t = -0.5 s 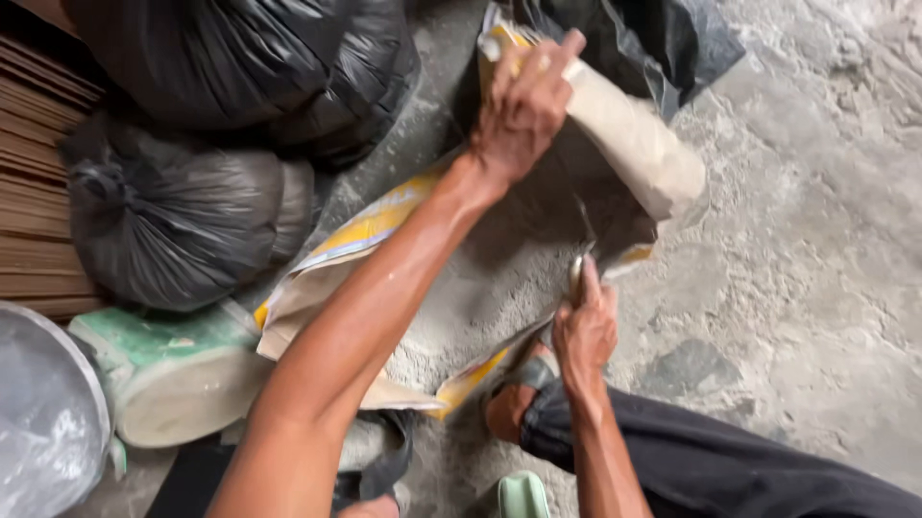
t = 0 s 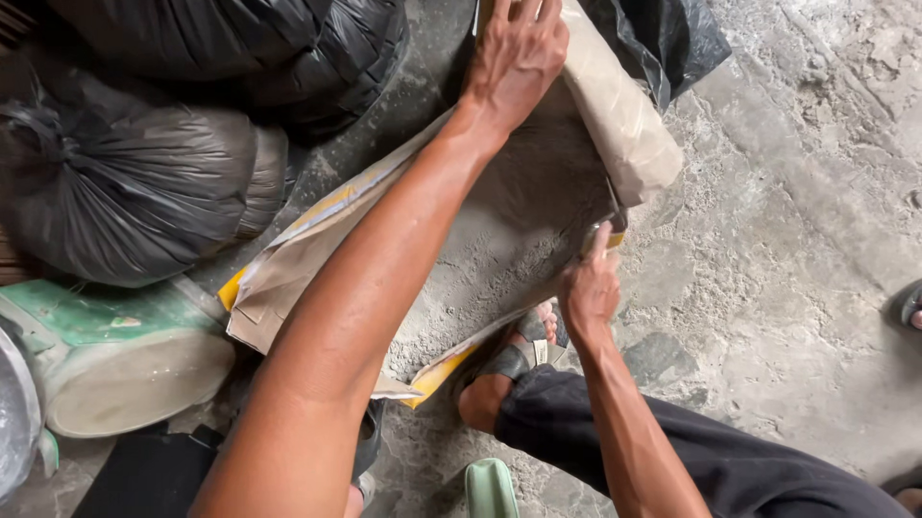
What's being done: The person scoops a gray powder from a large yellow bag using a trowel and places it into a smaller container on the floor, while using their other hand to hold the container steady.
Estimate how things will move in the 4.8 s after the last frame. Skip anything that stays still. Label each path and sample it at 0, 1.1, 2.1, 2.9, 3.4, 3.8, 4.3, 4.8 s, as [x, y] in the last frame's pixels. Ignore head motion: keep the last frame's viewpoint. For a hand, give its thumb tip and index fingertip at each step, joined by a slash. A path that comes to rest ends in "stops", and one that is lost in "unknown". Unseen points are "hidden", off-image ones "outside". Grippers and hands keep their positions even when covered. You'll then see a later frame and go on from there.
metal trowel with wooden handle: [594, 213] [559, 154] [454, 236] [422, 334] [369, 515] outside [286, 463] [286, 471]
left hand: [541, 29]/[547, 32] [437, 150]/[453, 118] [394, 272]/[379, 225] [359, 410]/[338, 375] [283, 500]/[259, 467] [272, 499]/[229, 490] [267, 499]/[229, 483] [267, 501]/[230, 483]
right hand: [590, 254]/[611, 222] [551, 211]/[567, 213] [483, 274]/[501, 279] [452, 379]/[460, 395] outside outside [335, 493]/[351, 481] outside/[333, 485]

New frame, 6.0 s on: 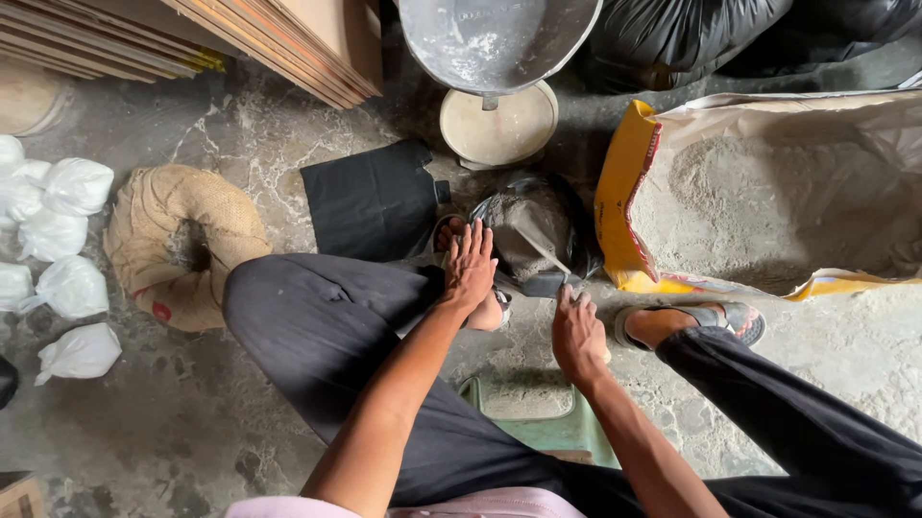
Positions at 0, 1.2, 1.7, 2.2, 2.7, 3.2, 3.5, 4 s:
metal trowel with wooden handle: [549, 253] [536, 265] [563, 260] [573, 270] [758, 290] [784, 193] [771, 179] [694, 216]
left hand: [495, 263]/[488, 232] [492, 262]/[489, 235] [501, 256]/[495, 233] [509, 247]/[505, 220] [619, 223]/[619, 193] [648, 245]/[658, 213] [640, 253]/[641, 216] [657, 246]/[651, 213]
right hand: [569, 316]/[569, 292] [544, 324]/[545, 304] [562, 325]/[567, 308] [567, 336]/[577, 330] [741, 360]/[736, 350] [770, 255]/[787, 240] [764, 239]/[775, 228] [709, 269]/[711, 249]

